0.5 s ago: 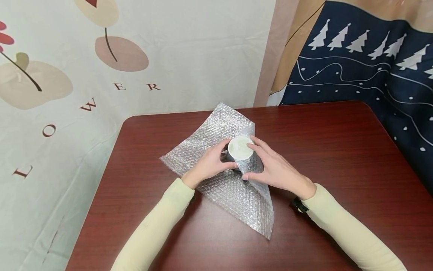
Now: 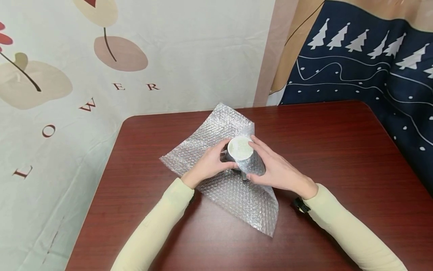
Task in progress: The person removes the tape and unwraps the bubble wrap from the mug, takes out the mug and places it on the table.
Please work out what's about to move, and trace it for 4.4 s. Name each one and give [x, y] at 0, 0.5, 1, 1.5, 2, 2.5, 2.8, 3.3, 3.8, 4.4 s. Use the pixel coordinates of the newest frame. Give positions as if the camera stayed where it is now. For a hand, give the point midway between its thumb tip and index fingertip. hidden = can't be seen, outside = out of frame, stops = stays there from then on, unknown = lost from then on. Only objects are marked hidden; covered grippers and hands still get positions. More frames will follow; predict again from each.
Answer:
right hand: [242, 159] [247, 158] [255, 156] [268, 155] [274, 151] [286, 134] [291, 137] [299, 145] [299, 147] [297, 149]

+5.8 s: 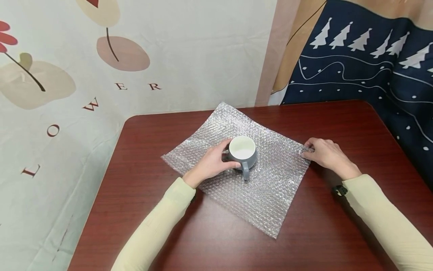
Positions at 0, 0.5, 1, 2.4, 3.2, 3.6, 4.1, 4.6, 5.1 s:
gray mug with white interior: [243, 154] [243, 154] [243, 155] [240, 154] [196, 154] [173, 156] [157, 157] [147, 160] [147, 161]
left hand: [231, 152] [229, 150] [235, 147] [236, 146] [191, 145] [168, 147] [150, 149] [139, 153] [138, 154]
right hand: [299, 151] [297, 141] [288, 141] [281, 155] [281, 155] unknown

